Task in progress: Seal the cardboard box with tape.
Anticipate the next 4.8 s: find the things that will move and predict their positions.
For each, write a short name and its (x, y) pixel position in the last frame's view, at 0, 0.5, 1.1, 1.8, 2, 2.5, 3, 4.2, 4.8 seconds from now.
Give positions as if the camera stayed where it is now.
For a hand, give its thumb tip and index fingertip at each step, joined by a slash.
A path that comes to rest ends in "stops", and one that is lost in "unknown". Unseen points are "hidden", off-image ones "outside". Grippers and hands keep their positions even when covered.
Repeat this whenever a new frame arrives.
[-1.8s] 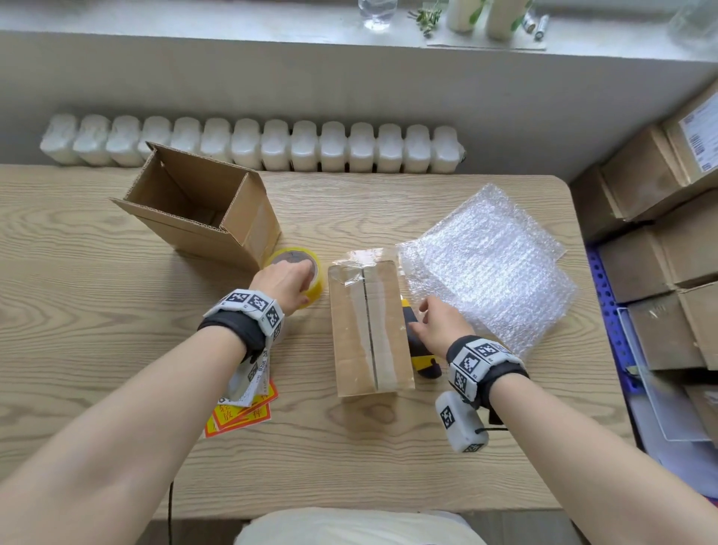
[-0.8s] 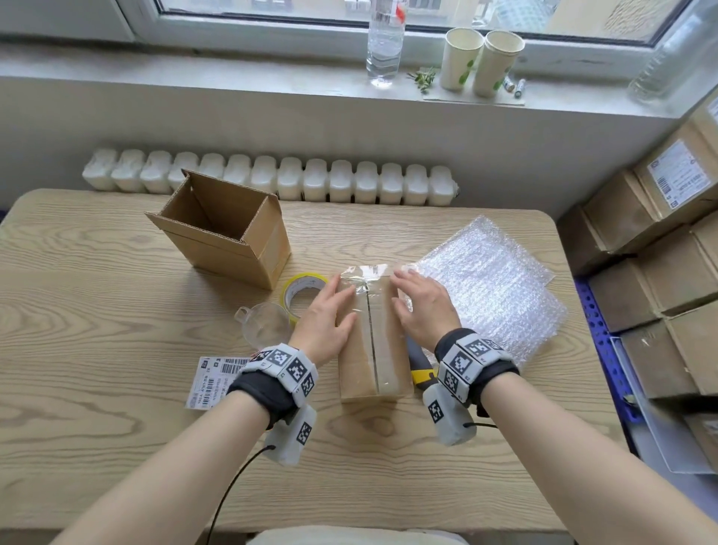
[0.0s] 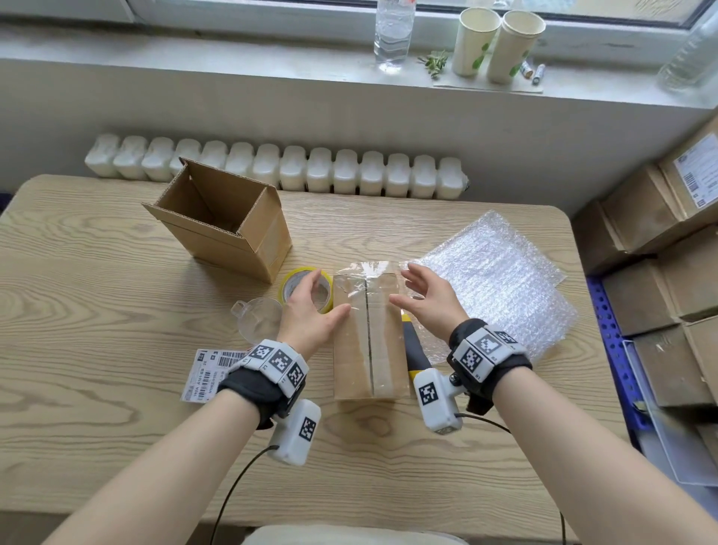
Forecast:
small taped cardboard box: (369, 334) (369, 336) (369, 337) (370, 337) (367, 337) (368, 337) (369, 338) (354, 350) (354, 352)
left hand: (349, 304)/(318, 268) (348, 297)/(334, 257) (366, 299)/(362, 264) (358, 301)/(356, 268) (349, 278)/(345, 270) (345, 284)/(341, 264) (358, 372)/(339, 290) (315, 386)/(290, 400) (306, 405)/(296, 360)
right hand: (390, 300)/(408, 267) (395, 307)/(392, 266) (382, 295)/(371, 273) (381, 299)/(380, 268) (368, 296)/(372, 269) (379, 280)/(374, 261) (363, 344)/(347, 308) (402, 338)/(410, 312) (416, 361)/(409, 332)

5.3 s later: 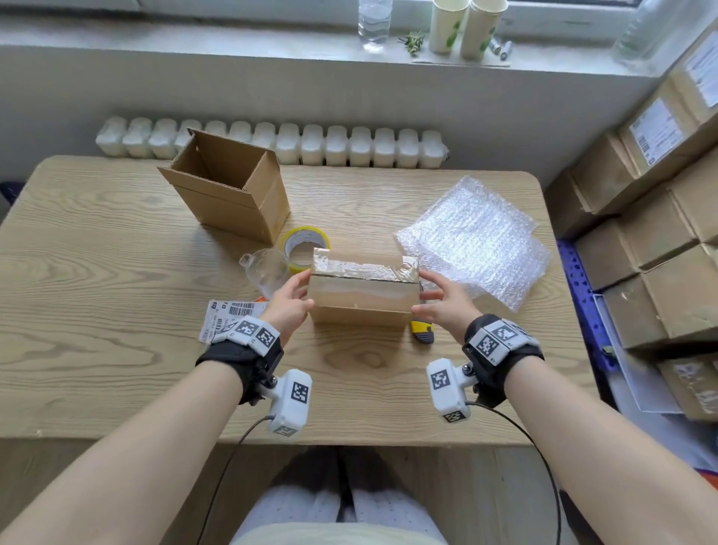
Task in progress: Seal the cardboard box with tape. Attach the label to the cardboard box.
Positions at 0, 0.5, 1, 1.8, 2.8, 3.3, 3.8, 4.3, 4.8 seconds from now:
red and yellow fragile sticker: hidden hidden (250, 345) (261, 353) (279, 341) (303, 332) (288, 336) (282, 364) (299, 356)
white shipping label: (230, 319) (230, 319) (230, 319) (230, 319) (222, 331) (223, 336) stops
left hand: (309, 307)/(312, 273) (295, 312)/(299, 293) (201, 371)/(216, 362) (215, 408)/(236, 388) (216, 367)/(225, 339) (265, 320)/(273, 309) (278, 315)/(275, 323) (294, 326)/(291, 329) (283, 342)/(278, 337)
right hand: (413, 313)/(416, 273) (402, 303)/(407, 281) (285, 353)/(282, 343) (274, 348)/(283, 337) (316, 346)/(310, 344) (353, 333)/(351, 326) (347, 318)/(350, 308) (292, 335)/(294, 326) (329, 342)/(325, 345)

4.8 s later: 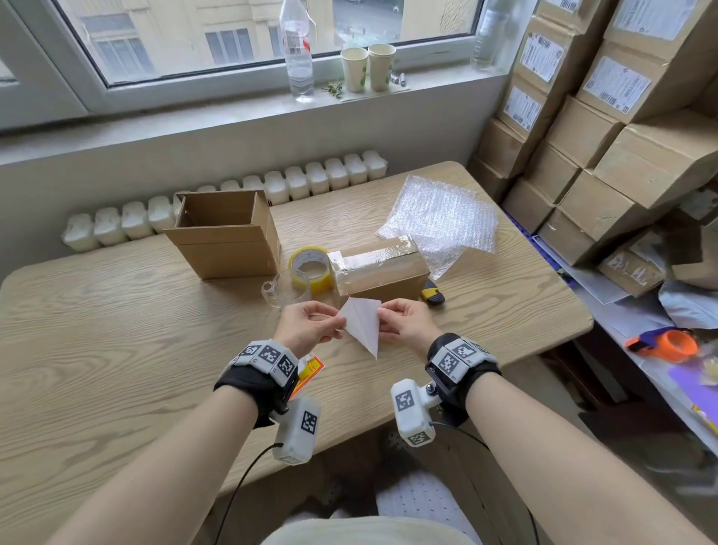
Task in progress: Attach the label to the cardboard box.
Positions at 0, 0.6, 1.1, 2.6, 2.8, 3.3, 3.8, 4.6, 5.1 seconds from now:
red and yellow fragile sticker: (365, 324) (387, 334) (402, 333) (403, 317) (405, 312) (399, 295) (397, 290) (396, 291) (387, 287)
white sticker backing paper: (357, 320) (337, 356) (340, 370) stops
left hand: (346, 321)/(339, 318) (302, 363)/(301, 358) (298, 349)/(293, 341) (377, 309)/(370, 304) (374, 306)/(371, 309) (365, 296)/(365, 299) (362, 292)/(362, 296) (355, 297)/(348, 283) (342, 296)/(348, 281)
right hand: (378, 311)/(378, 311) (414, 323)/(412, 322) (413, 323)/(412, 322) (411, 304)/(413, 303) (411, 298)/(413, 300) (403, 286)/(404, 290) (403, 282)/(404, 287) (404, 303)/(396, 301) (385, 302)/(366, 301)

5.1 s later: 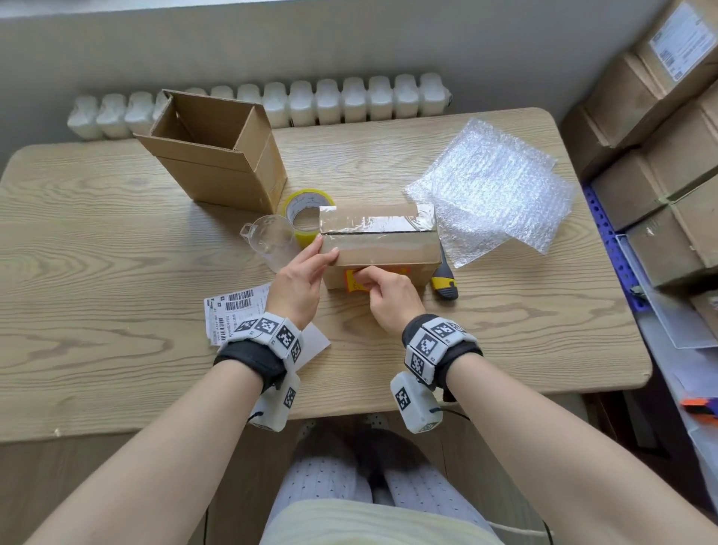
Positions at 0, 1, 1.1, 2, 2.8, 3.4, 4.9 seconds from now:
small taped cardboard box: (379, 244) (381, 245) (382, 244) (380, 243) (381, 244) (342, 254) (342, 254)
white shipping label: (236, 311) (236, 311) (236, 311) (236, 311) (236, 311) (236, 311) (205, 291)
left hand: (322, 266)/(336, 249) (317, 267)/(336, 253) (317, 267)/(336, 253) (315, 267)/(333, 252) (319, 265)/(336, 251) (304, 290)/(304, 281) (165, 302)/(167, 306)
right hand: (375, 286)/(353, 277) (402, 299)/(381, 289) (416, 301)/(398, 289) (362, 287)/(336, 278) (412, 299)/(389, 293) (379, 288)/(380, 287) (252, 314)/(257, 311)

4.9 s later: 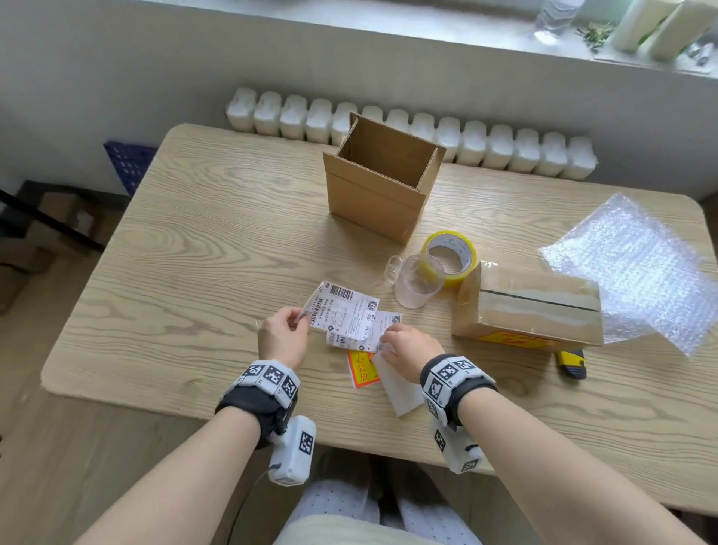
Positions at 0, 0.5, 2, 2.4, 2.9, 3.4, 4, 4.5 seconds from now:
white shipping label: (341, 310) (376, 285) (495, 314) (490, 311) (484, 314) (479, 286) (459, 306) (450, 288)
left hand: (308, 314)/(310, 319) (342, 278)/(340, 276) (489, 281)/(482, 284) (457, 284)/(466, 290) (467, 283)/(463, 291) (481, 291)/(472, 293) (462, 307)/(466, 308) (412, 312)/(405, 313)
right hand: (382, 344)/(380, 339) (412, 273)/(413, 276) (491, 278)/(482, 279) (491, 273)/(482, 276) (496, 288)/(497, 283) (469, 303)/(469, 295) (466, 305)/(463, 307) (468, 300)/(460, 314)

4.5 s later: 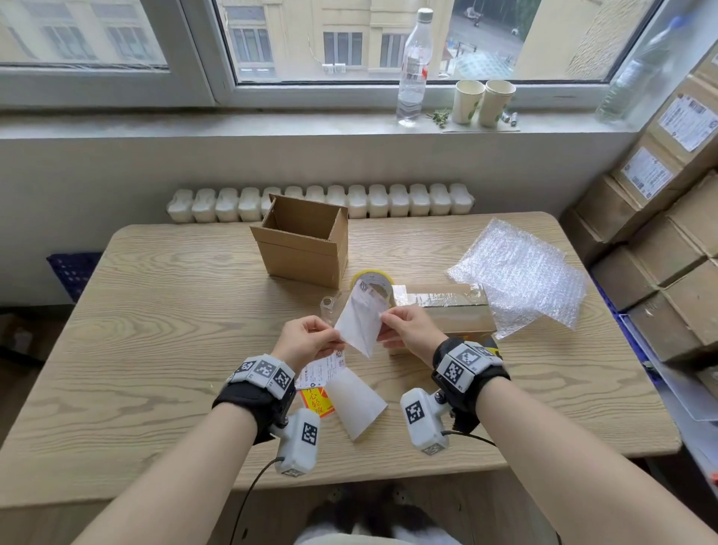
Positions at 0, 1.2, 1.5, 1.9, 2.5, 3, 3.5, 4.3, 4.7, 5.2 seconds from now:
white shipping label: (368, 309) (373, 310) (409, 302) (442, 284) (446, 297) (450, 301) (448, 303) stops
translucent label backing paper: (356, 324) (328, 355) stops
left hand: (339, 334)/(331, 334) (322, 301)/(313, 335) (383, 310)/(371, 318) (414, 301)/(406, 303) (420, 309)/(396, 301) (420, 314)/(397, 306) (419, 317)/(397, 308) (428, 317)/(422, 299) (422, 306)/(410, 282) (406, 322)/(391, 299)
right hand: (381, 314)/(375, 326) (399, 314)/(403, 289) (432, 313)/(434, 273) (473, 297)/(476, 294) (469, 307)/(488, 294) (474, 315)/(488, 299) (474, 317)/(487, 301) (440, 307)/(431, 285) (455, 303)/(452, 280) (424, 311)/(422, 284)

